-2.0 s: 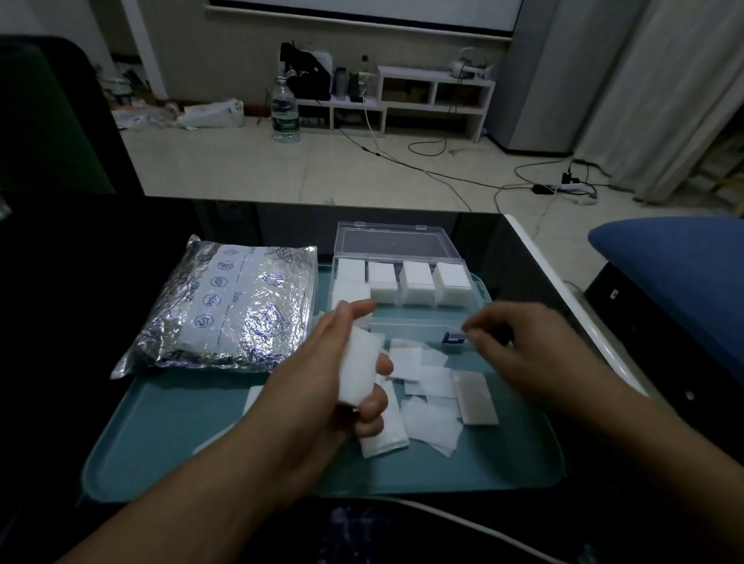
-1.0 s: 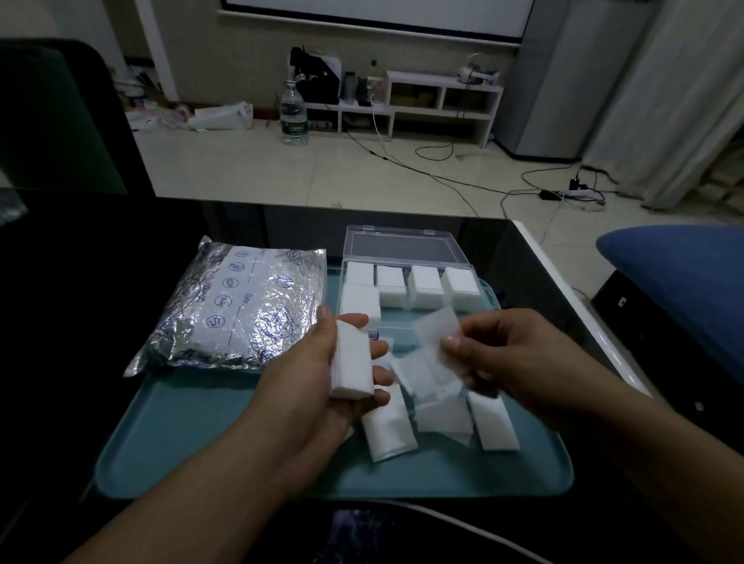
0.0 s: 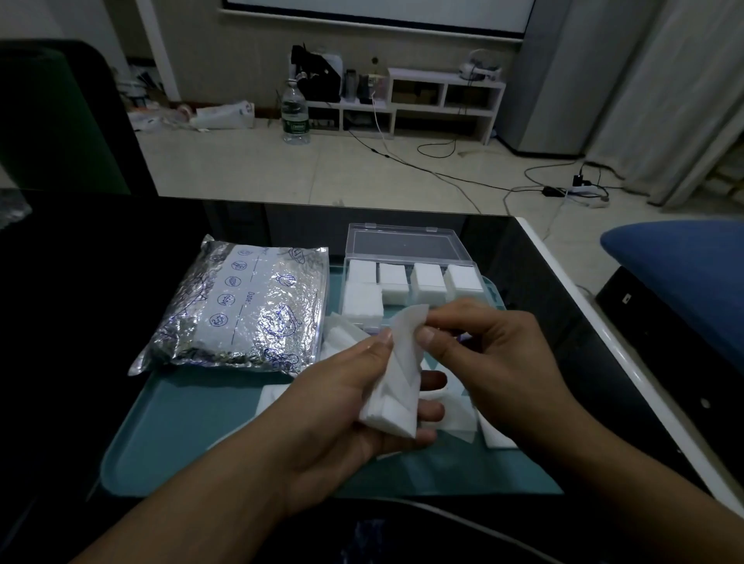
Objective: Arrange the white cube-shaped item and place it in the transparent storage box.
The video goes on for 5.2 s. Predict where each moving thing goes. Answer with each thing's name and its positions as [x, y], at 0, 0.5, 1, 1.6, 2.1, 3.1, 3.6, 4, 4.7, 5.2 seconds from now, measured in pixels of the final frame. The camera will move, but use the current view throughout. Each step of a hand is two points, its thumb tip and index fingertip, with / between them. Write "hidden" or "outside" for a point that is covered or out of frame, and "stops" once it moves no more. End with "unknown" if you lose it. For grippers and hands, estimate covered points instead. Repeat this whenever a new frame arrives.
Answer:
thick stack of white cotton pads: [388, 405] [375, 384] [381, 375] [388, 383] [364, 373] [349, 372] [394, 403] [380, 385] [356, 377] [380, 373]
thin white cotton pad: [406, 343] [395, 353] hidden hidden hidden hidden hidden hidden hidden hidden
thin white cotton pad: [456, 413] [456, 413] [456, 413] [456, 413] [456, 413] [456, 413] hidden hidden [437, 424] [450, 339]
thin white cotton pad: [418, 375] [418, 375] [418, 375] [418, 375] [418, 375] [436, 393] hidden hidden hidden hidden
left hand: [394, 338]/[431, 338] [375, 315]/[413, 330] [380, 326]/[411, 327] [384, 326]/[417, 329] [362, 320]/[396, 325] [352, 320]/[378, 332] [400, 341]/[427, 342] [372, 325]/[407, 333] [349, 329]/[384, 334] [370, 326]/[406, 328]
right hand: [417, 335]/[406, 325] [409, 357]/[411, 335] [403, 388]/[402, 313] [385, 428]/[394, 286] [444, 350]/[435, 319] [435, 363]/[421, 370] [401, 356]/[383, 324] [378, 416]/[379, 293] [433, 436]/[418, 405] [441, 341]/[437, 349]

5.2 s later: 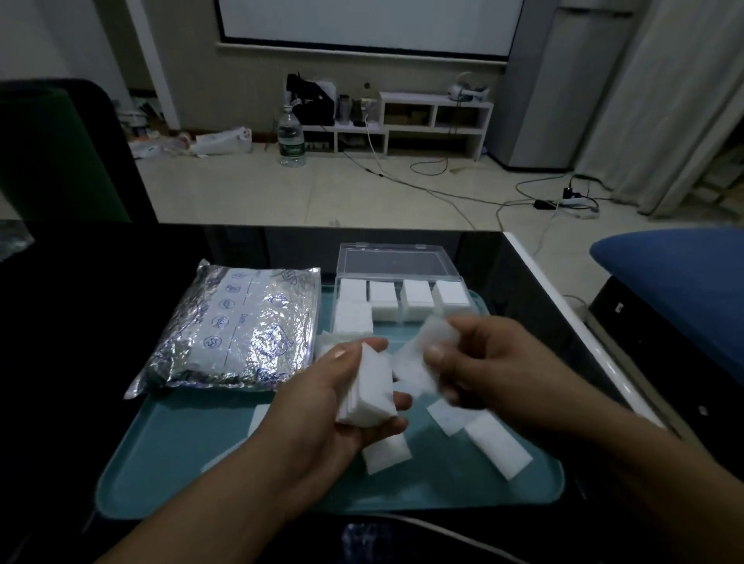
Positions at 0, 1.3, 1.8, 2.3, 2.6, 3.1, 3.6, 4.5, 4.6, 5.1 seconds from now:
thick stack of white cotton pads: [367, 388] [414, 355] [385, 338] [402, 346] [405, 351] [399, 347] [401, 349] [408, 353] [406, 353] [400, 354]
thin white cotton pad: [451, 415] [451, 415] [451, 415] [451, 415] [449, 409] [472, 365] [475, 336] [433, 347] [432, 345] [425, 345]
left hand: [356, 344]/[391, 344] [417, 322]/[444, 322] [381, 309]/[412, 310] [393, 308]/[427, 297] [397, 311]/[425, 309] [397, 311]/[418, 305] [399, 318]/[418, 307] [412, 324]/[432, 309] [410, 322]/[431, 309] [398, 315]/[423, 307]
right hand: [423, 356]/[419, 364] [393, 390]/[399, 263] [390, 378]/[393, 263] [425, 386]/[438, 275] [443, 403]/[471, 389] [444, 377]/[449, 353] [470, 326]/[461, 321] [436, 322]/[428, 327] [439, 319]/[427, 328] [422, 377]/[405, 326]

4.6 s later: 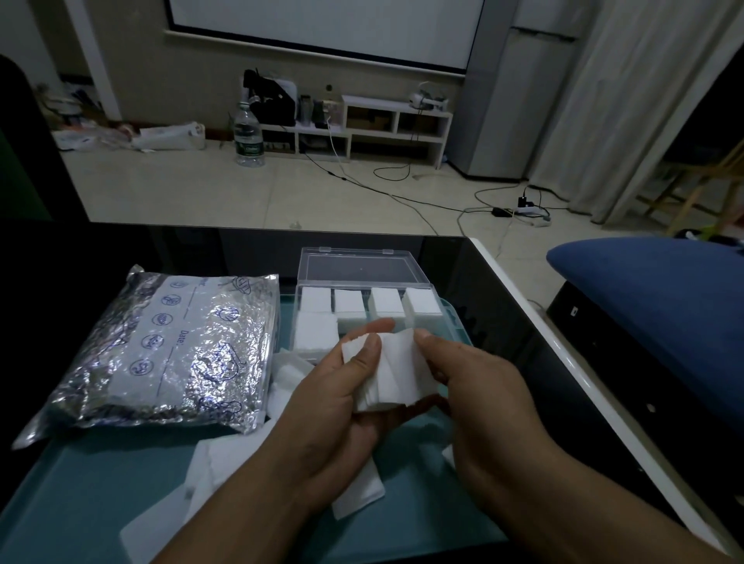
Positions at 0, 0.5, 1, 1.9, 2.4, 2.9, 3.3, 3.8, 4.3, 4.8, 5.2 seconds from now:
thick stack of white cotton pads: [378, 374] [371, 376] [368, 373] [389, 382] [383, 390] [266, 346] [213, 402] [298, 434] [297, 439] [323, 463] [297, 445]
thin white cotton pad: hidden hidden hidden hidden hidden [355, 407] [382, 411] [412, 416] [422, 411] [346, 432] hidden
thin white cotton pad: hidden hidden hidden hidden hidden hidden hidden [386, 397] [398, 457] stops
left hand: [382, 339]/[405, 322] [369, 330]/[396, 320] [361, 327]/[388, 317] [379, 332]/[417, 336] [380, 342]/[418, 336] [258, 290]/[297, 291] [210, 333]/[259, 336] [305, 370]/[349, 371] [308, 379]/[350, 373] [337, 393]/[380, 389] [309, 386]/[347, 371]
right hand: [415, 334]/[401, 345] [397, 403]/[377, 343] [391, 384]/[374, 359] [391, 423]/[386, 351] [389, 425]/[391, 385] [400, 383]/[380, 375] [362, 420]/[311, 380] [403, 432]/[392, 374] [398, 397]/[402, 393] [347, 415]/[342, 404] [408, 357]/[395, 347]

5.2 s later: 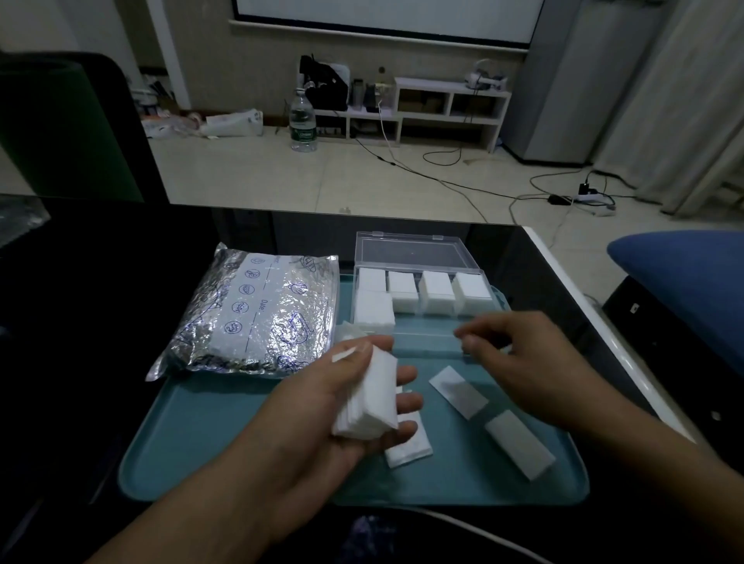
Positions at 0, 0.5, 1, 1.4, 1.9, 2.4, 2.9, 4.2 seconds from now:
thick stack of white cotton pads: [366, 395] [352, 391] [354, 385] [362, 392] [345, 385] [361, 390] [361, 392] [280, 338]
thin white cotton pad: [458, 392] [463, 398] [405, 352] [369, 376] hidden hidden hidden hidden
left hand: [379, 348]/[408, 341] [355, 340]/[384, 339] [354, 336]/[379, 332] [359, 340]/[387, 330] [334, 329]/[367, 328] [364, 337]/[390, 325] [367, 338]/[399, 320] [278, 288]/[311, 278]
right hand: [460, 335]/[447, 326] [451, 392]/[443, 381] [413, 368]/[411, 339] [368, 373]/[374, 368] [370, 399]/[363, 362] [367, 416]/[370, 360] [372, 416]/[382, 364] [364, 408]/[357, 349]

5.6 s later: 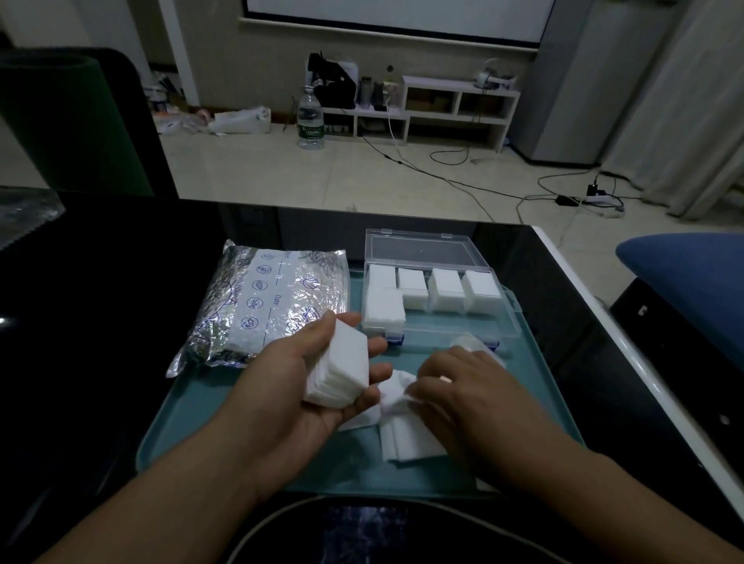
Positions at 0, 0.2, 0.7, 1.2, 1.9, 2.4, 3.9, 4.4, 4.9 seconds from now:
thick stack of white cotton pads: [338, 365] [338, 365] [339, 365] [337, 363] [355, 380] [370, 393] [388, 410] [389, 372] [399, 363]
small stack of white cotton pads: [412, 435] [412, 435] [412, 435] [419, 408] [395, 372] hidden hidden hidden hidden
left hand: [334, 310]/[367, 317] [333, 309]/[366, 317] [336, 310]/[367, 315] [332, 309]/[365, 313] [366, 329]/[390, 326] [379, 341]/[412, 338] [423, 430]/[447, 382] [411, 378]/[400, 349] [412, 370]/[376, 292]
right hand: [416, 407]/[413, 411] [423, 391]/[421, 382] [409, 458]/[394, 417] [396, 430]/[390, 376] [410, 359]/[404, 339] [398, 382]/[397, 322] [366, 453]/[365, 305] [379, 420]/[395, 300] [416, 363]/[384, 339]

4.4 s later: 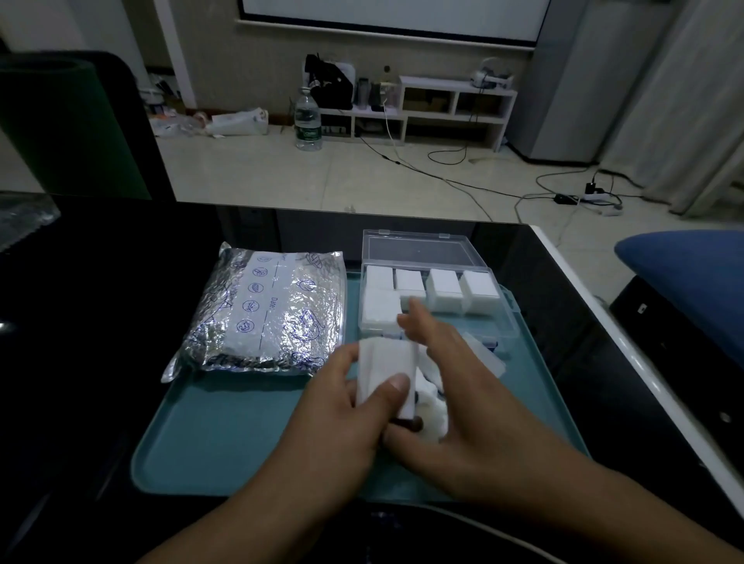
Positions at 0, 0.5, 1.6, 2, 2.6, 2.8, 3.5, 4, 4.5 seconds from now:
thick stack of white cotton pads: [386, 374] [395, 365] [398, 367] [382, 361] [388, 358] [397, 361] [434, 292] [415, 319] [416, 314]
left hand: [408, 380]/[397, 351] [408, 373]/[371, 294] [409, 390]/[401, 380] [392, 382]/[373, 367] [396, 362]/[401, 344] [410, 357]/[418, 351] [382, 298]/[392, 262] [401, 338]/[413, 317] [405, 330]/[418, 303]
right hand: [375, 424]/[391, 301] [412, 366]/[379, 342] [431, 355]/[432, 362] [447, 342]/[455, 370] [418, 349]/[396, 358] [408, 353]/[394, 356] [440, 286]/[444, 295] [424, 318]/[435, 323] [436, 286]/[439, 315]

